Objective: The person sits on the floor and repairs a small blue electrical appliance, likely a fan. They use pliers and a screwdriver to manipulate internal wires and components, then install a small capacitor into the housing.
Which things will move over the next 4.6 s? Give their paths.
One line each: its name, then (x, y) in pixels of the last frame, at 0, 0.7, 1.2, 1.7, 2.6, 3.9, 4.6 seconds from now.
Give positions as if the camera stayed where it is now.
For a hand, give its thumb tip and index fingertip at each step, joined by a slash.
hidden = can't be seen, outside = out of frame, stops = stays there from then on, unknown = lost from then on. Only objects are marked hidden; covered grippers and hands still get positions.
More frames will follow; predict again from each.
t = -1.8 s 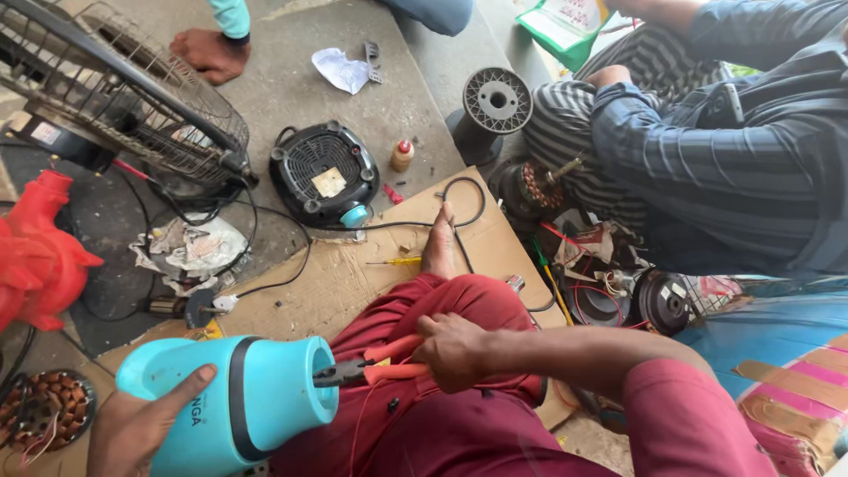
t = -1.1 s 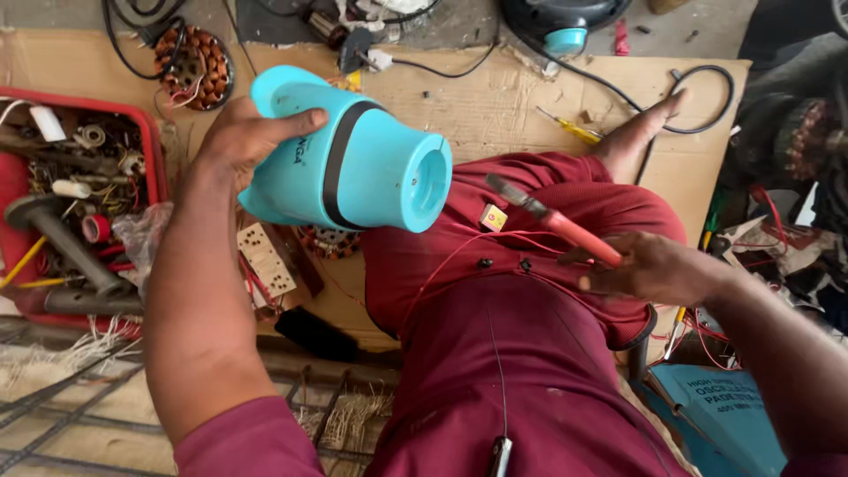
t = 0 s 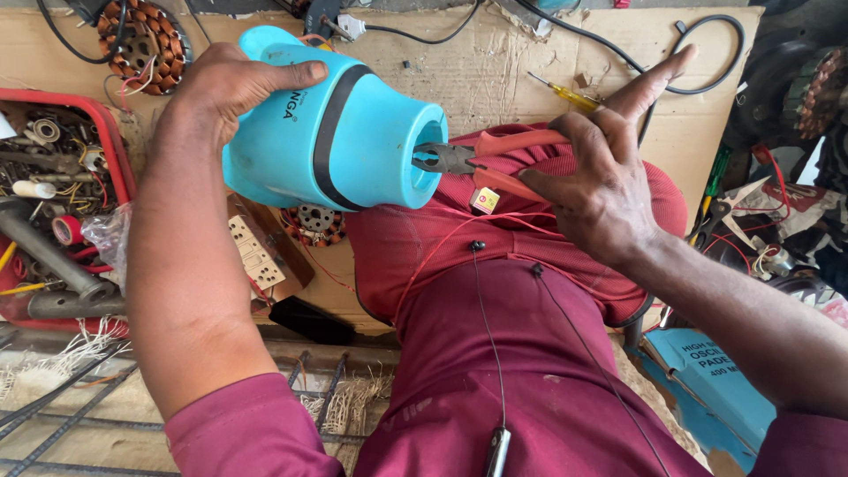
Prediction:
turquoise appliance housing with motor: (329, 130) (336, 123) (343, 123) (346, 126) (344, 127) (501, 70) (484, 82)
red-handled pliers: (484, 162) (487, 196) (488, 203) (489, 204) (603, 103) (687, 96) (758, 119)
left hand: (318, 78)/(306, 59) (326, 77)/(316, 47) (334, 80)/(317, 58) (336, 80)/(322, 59) (335, 118)/(333, 68) (524, 161)/(532, 142) (492, 99)/(484, 84)
right hand: (560, 194)/(528, 180) (547, 242)/(529, 243) (537, 257)/(533, 229) (536, 263)/(535, 238) (614, 156)/(637, 139) (666, 147)/(664, 140) (711, 194)/(726, 178)

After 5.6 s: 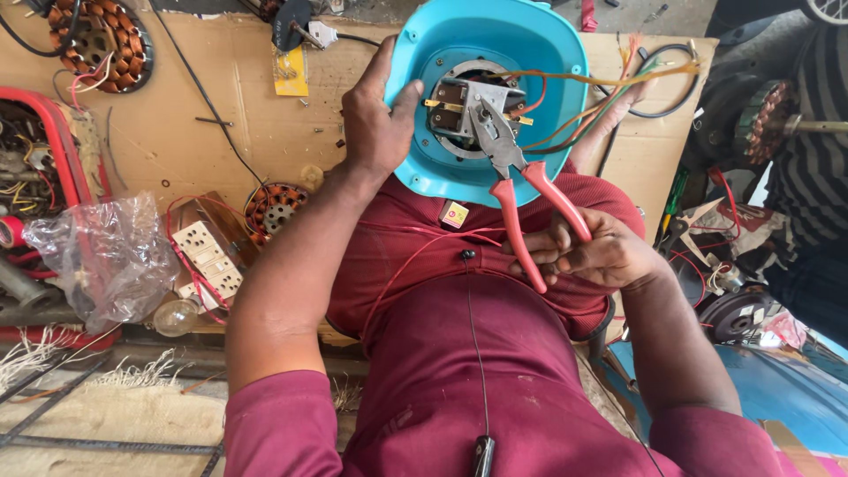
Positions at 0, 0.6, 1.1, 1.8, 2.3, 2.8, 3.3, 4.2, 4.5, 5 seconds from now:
turquoise appliance housing with motor: (485, 101) (485, 102) (478, 100) (465, 100) (466, 102) (459, 106) (456, 107) (451, 106) (461, 91) (460, 92)
red-handled pliers: (522, 186) (531, 178) (765, 106) (575, 215) (512, 187) (512, 178) (515, 175) (485, 190) (475, 175) (473, 175)
left hand: (415, 84)/(397, 33) (415, 86)/(398, 36) (412, 83)/(397, 33) (392, 96)/(391, 75) (388, 91)/(402, 56) (382, 93)/(394, 58) (377, 95)/(389, 64) (368, 100)/(379, 61) (377, 129)/(369, 84) (396, 149)/(379, 112)
right hand: (568, 264)/(565, 244) (569, 257)/(558, 233) (717, 234)/(709, 123) (596, 295)/(600, 278) (560, 242)/(552, 233) (564, 224)/(529, 196) (573, 218)/(532, 184) (516, 273)/(510, 260) (486, 267)/(484, 256) (492, 266)/(483, 252)

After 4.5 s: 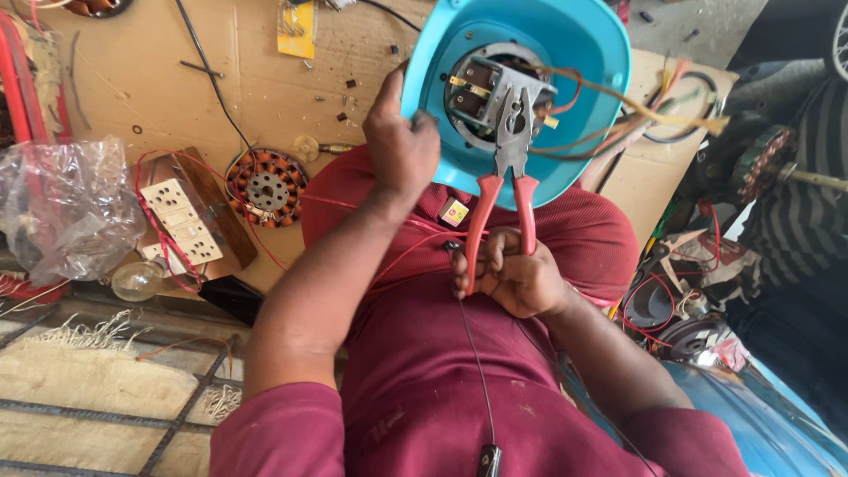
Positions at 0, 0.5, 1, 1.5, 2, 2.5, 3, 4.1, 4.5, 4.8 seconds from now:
turquoise appliance housing with motor: (514, 93) (511, 82) (524, 104) (517, 107) (521, 101) (522, 90) (521, 81) (404, 69) (297, 103) (297, 114)
red-handled pliers: (507, 183) (508, 184) (539, 207) (516, 202) (510, 187) (505, 179) (610, 243) (639, 254) (555, 235) (494, 215)
left hand: (414, 112)/(419, 63) (428, 137)/(420, 95) (445, 106)/(448, 87) (427, 91)/(440, 60) (420, 97)/(427, 60) (419, 100)/(419, 64) (478, 143)/(473, 114) (407, 42)/(388, 49) (245, 31)/(243, 72) (273, 55)/(252, 75)
right hand: (498, 278)/(502, 268) (507, 280)/(503, 264) (554, 289)/(540, 279) (521, 282)/(516, 273) (505, 270)/(501, 263) (492, 267)/(490, 259) (605, 334)/(586, 298) (591, 315)/(592, 307) (581, 303)/(574, 256) (525, 276)/(506, 220)

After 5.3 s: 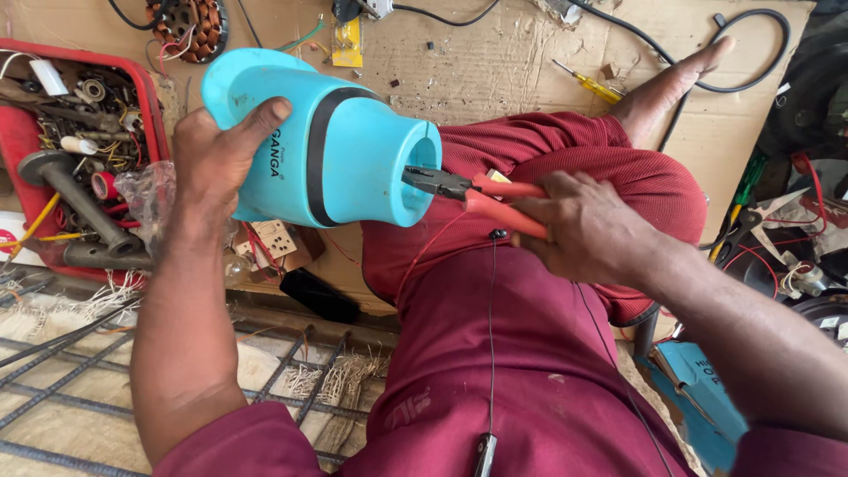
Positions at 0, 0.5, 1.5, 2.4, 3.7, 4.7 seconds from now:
turquoise appliance housing with motor: (322, 146) (317, 142) (464, 56) (511, 57) stops
red-handled pliers: (477, 193) (564, 189) (705, 157) (707, 130) (713, 147) (713, 147)
small yellow packet: (347, 44) (347, 44) (347, 44) (325, 8) (600, 189) (611, 156)
left hand: (286, 101)/(273, 99) (262, 93)/(256, 92) (513, 140)/(514, 141) (343, 28)/(311, 15) (567, 182)/(558, 159) (580, 167)/(588, 146)
right hand: (523, 248)/(494, 207) (615, 261)/(597, 245) (681, 192)/(689, 189) (703, 189)/(724, 192) (597, 193)/(581, 176) (589, 188)/(594, 168)

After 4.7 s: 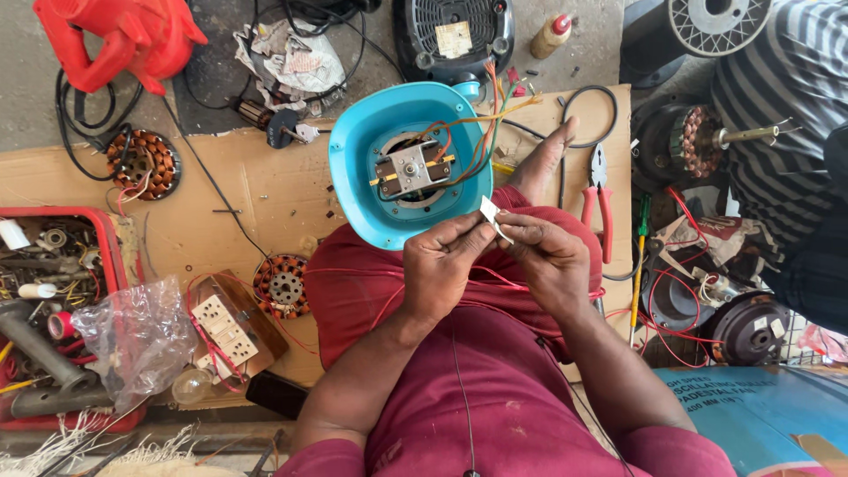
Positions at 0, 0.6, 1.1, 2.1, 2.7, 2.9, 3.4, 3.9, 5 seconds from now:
small yellow packet: (493, 219) (490, 214) (497, 214) (536, 220) (577, 222) (536, 238) (221, 165) (200, 197) (200, 197)
small carbon brushes with springs: hidden hidden hidden hidden hidden (622, 217) (605, 193) (459, 252) (640, 223)
left hand: (486, 229)/(490, 212) (479, 222)/(485, 216) (493, 227)/(494, 225) (493, 232)/(496, 234) (583, 225)/(598, 215) (529, 234)/(544, 226) (248, 206)/(192, 176) (459, 266)/(463, 243) (564, 132)/(554, 117)
right hand: (508, 243)/(507, 227) (492, 247)/(495, 226) (510, 239)/(508, 229) (576, 209)/(578, 193) (610, 233)/(613, 209) (624, 222)/(628, 202) (632, 205)/(630, 188) (489, 251)/(492, 235) (647, 226)/(656, 218)

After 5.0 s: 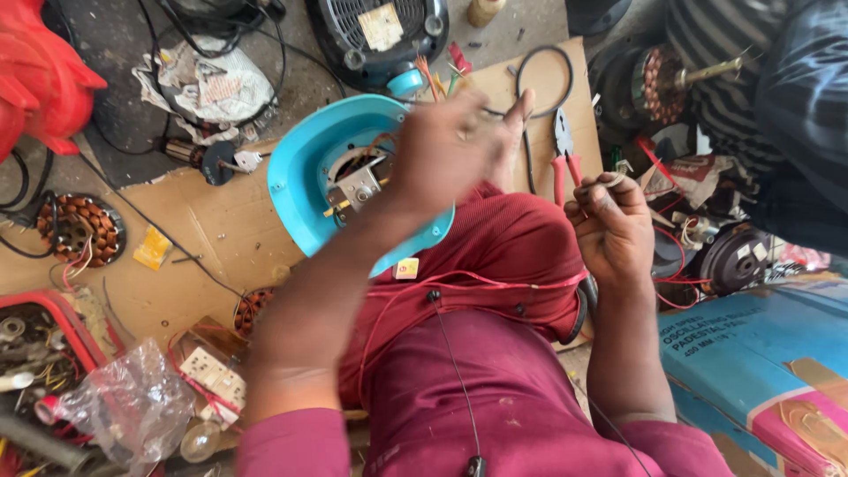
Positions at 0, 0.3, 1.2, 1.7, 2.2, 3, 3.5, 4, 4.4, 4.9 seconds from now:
turquoise appliance housing with motor: (355, 183) (362, 191) (389, 190) (366, 188) (372, 183) (358, 185) stops
small carbon brushes with springs: (592, 189) (598, 190) (444, 174) (416, 231) (433, 175) (418, 178) (417, 176) stops
left hand: (490, 122)/(476, 107) (347, 128)/(330, 94) (361, 244)/(341, 225) (374, 252)/(360, 241) (398, 217)/(388, 182) (398, 219)/(384, 184) (401, 218)/(384, 184) (402, 216)/(377, 184) stops
right hand: (599, 191)/(607, 181) (592, 203)/(603, 193) (441, 195)/(436, 187) (420, 253)/(412, 240) (428, 188)/(428, 182) (412, 192)/(411, 176) (415, 185)/(411, 179) (410, 183)/(411, 197) (408, 181)/(414, 197) (406, 176)/(406, 188)

